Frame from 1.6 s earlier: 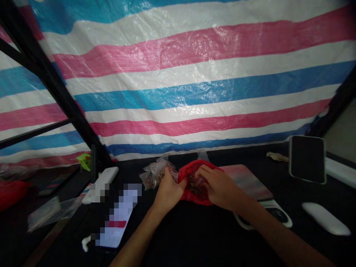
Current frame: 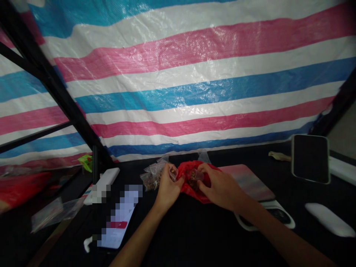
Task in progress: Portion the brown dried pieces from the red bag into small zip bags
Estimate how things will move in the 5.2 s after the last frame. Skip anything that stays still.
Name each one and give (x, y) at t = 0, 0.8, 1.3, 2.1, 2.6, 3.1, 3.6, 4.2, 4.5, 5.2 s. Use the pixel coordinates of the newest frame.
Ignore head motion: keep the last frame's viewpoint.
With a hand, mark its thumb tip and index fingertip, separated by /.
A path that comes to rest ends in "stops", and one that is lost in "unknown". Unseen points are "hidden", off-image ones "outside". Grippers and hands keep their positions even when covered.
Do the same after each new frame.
red plastic bag: (194, 181) (196, 184) (196, 184) (190, 182) (190, 179) (197, 173) (197, 173) (197, 173) (193, 178) (191, 181)
small clear plastic cup: (196, 177) (187, 180) (198, 177) (196, 182) (200, 178) (188, 178) (187, 177) (200, 177) (200, 178) (195, 182)
small clear zip bag: (173, 174) (182, 183) (175, 177) (172, 177) (174, 175) (182, 181) (183, 182) (177, 178) (174, 177) (173, 178)
left hand: (183, 175)/(176, 173) (194, 183)/(189, 182) (183, 174)/(178, 174) (185, 180)/(181, 174) (183, 176)/(179, 176) (191, 180)/(188, 178) (191, 179)/(190, 176) (187, 177)/(177, 174) (188, 180)/(178, 173) (185, 177)/(179, 174)
right hand: (200, 180)/(199, 174) (193, 184)/(184, 176) (205, 181)/(196, 175) (204, 187)/(196, 179) (204, 182)/(195, 175) (196, 179)/(187, 172) (197, 180)/(184, 172) (208, 178)/(200, 174) (208, 180)/(198, 175) (201, 186)/(197, 180)

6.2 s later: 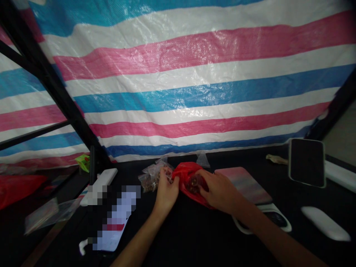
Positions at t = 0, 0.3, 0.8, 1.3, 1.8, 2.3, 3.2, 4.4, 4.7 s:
red plastic bag: (191, 182) (192, 183) (194, 182) (200, 188) stops
small clear plastic cup: (196, 182) (197, 186) (197, 181) (189, 181) (202, 176) (197, 187) (195, 173) (191, 183) (196, 184)
small clear zip bag: (169, 177) (172, 176) (173, 176) (184, 186) (179, 181) (175, 179) (173, 177) (184, 186) (219, 174)
left hand: (179, 173)/(174, 172) (182, 175)/(177, 173) (180, 175)/(177, 173) (195, 184)/(189, 181) (187, 178)/(181, 179) (187, 183)/(178, 175) (177, 174)/(175, 174) (197, 194)/(185, 169) (186, 179)/(187, 170)
right hand: (203, 186)/(197, 182) (205, 192)/(198, 189) (201, 186)/(195, 178) (197, 181)/(185, 174) (208, 180)/(199, 172) (200, 193)/(199, 185) (199, 179)/(194, 169) (189, 192)/(185, 174) (216, 159)/(217, 143)

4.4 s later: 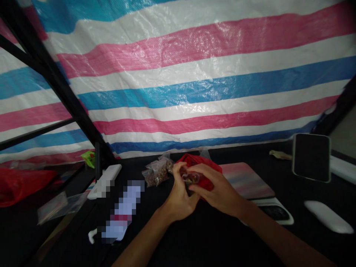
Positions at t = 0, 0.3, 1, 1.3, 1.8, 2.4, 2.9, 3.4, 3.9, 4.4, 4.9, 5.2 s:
small clear zip bag: (186, 180) (221, 168) (238, 177) (238, 177) (238, 179) (228, 164) (219, 169) (227, 170) (225, 170) (234, 169) (237, 170) (232, 170)
left hand: (199, 188)/(187, 165) (188, 174)/(189, 165) (176, 166)/(180, 166) (173, 167)/(175, 164) (173, 170)/(176, 171) (177, 172)/(182, 174) (181, 175)/(187, 176) (184, 177)/(189, 180) (183, 177)/(188, 180) (190, 182)/(195, 184) (221, 172)/(221, 169) (222, 173)/(222, 175)
right hand: (191, 186)/(187, 169) (218, 154)/(219, 139) (237, 147)/(230, 149) (229, 154)/(225, 155) (228, 166)/(222, 153) (222, 170)/(214, 153) (217, 174)/(204, 159) (223, 174)/(215, 162) (221, 171)/(217, 172) (228, 172)/(223, 159) (241, 174)/(228, 164) (235, 171)/(222, 167)

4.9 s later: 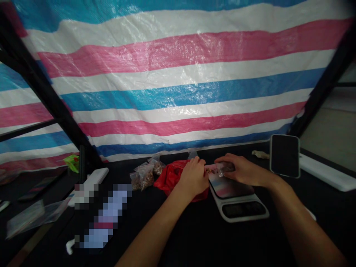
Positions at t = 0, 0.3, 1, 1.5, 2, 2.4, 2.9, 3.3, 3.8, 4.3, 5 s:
small clear zip bag: (221, 168) (217, 169) (222, 154) (219, 160) (214, 160) (221, 168) (227, 175) (227, 175) (222, 169) (219, 168) (182, 173)
left hand: (207, 171)/(208, 168) (208, 172)/(209, 174) (206, 172)/(209, 174) (206, 167)/(208, 165) (212, 158)/(214, 155) (205, 185)/(205, 188) (206, 187)/(207, 189) (198, 162)/(197, 163) (178, 171)/(180, 172) (175, 170)/(177, 171) (180, 169)/(185, 170)
right hand: (225, 172)/(214, 163) (220, 170)/(209, 166) (219, 159)/(214, 149) (224, 167)/(211, 156) (219, 166)/(207, 153) (223, 169)/(210, 156) (213, 157)/(212, 147) (214, 159)/(210, 151) (221, 180)/(214, 161) (217, 174)/(212, 158) (184, 169)/(182, 156)

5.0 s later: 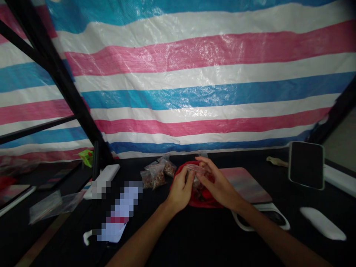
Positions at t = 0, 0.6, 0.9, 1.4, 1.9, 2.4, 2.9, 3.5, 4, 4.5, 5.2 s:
small clear plastic cup: hidden hidden hidden hidden hidden hidden hidden (202, 182) (207, 176) (208, 176) (208, 169)
small clear zip bag: (197, 176) (197, 178) (197, 179) (197, 176) (200, 177) (200, 178) (197, 178) (158, 164) (159, 172) stops
left hand: (194, 171)/(198, 172) (193, 170)/(195, 171) (193, 170)/(196, 171) (196, 170)/(198, 169) (196, 171)/(199, 170) (196, 171)/(197, 171) (191, 169)/(192, 173) (167, 162)/(169, 157) (181, 179)/(189, 169) (189, 177)/(188, 162) (180, 177)/(187, 166)
right hand: (199, 172)/(196, 159) (202, 167)/(204, 159) (202, 167)/(204, 156) (201, 168)/(202, 159) (201, 169)/(201, 160) (200, 169)/(199, 162) (198, 172)/(196, 160) (200, 185)/(196, 181) (208, 180)/(197, 170) (202, 183)/(198, 170) (206, 171)/(199, 162)

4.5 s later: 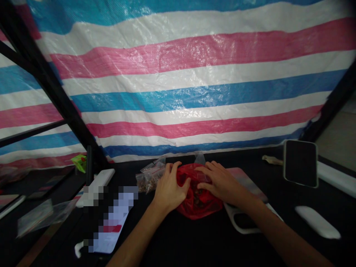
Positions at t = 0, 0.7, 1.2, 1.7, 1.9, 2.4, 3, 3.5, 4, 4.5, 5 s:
red plastic bag: (197, 192) (196, 192) (190, 184) (193, 182) (193, 187) (196, 196) (195, 204) (198, 201) stops
small clear plastic cup: (205, 178) (205, 171) (196, 193) (210, 171) (204, 179) (202, 182) (201, 199) stops
small clear zip bag: (200, 157) (200, 157) (200, 157) (200, 157) (200, 157) (200, 157) (200, 157) (200, 157) (189, 163) (174, 164) (174, 165)
left hand: (185, 179)/(184, 164) (176, 179)/(184, 168) (173, 171)/(174, 158) (176, 182)/(182, 164) (178, 183)/(182, 164) (182, 188)/(188, 181) (189, 191)/(190, 186) (188, 185)/(191, 181) (190, 177)/(185, 157) (172, 170)/(173, 157) (177, 175)/(175, 160)
right hand: (199, 186)/(195, 172) (202, 173)/(195, 164) (194, 203)/(187, 194) (201, 173)/(197, 166) (196, 182)/(192, 173) (197, 191)/(195, 184) (199, 209)/(196, 198) (201, 167)/(200, 168) (196, 171)/(189, 168) (203, 165)/(198, 165) (199, 171)/(197, 174)

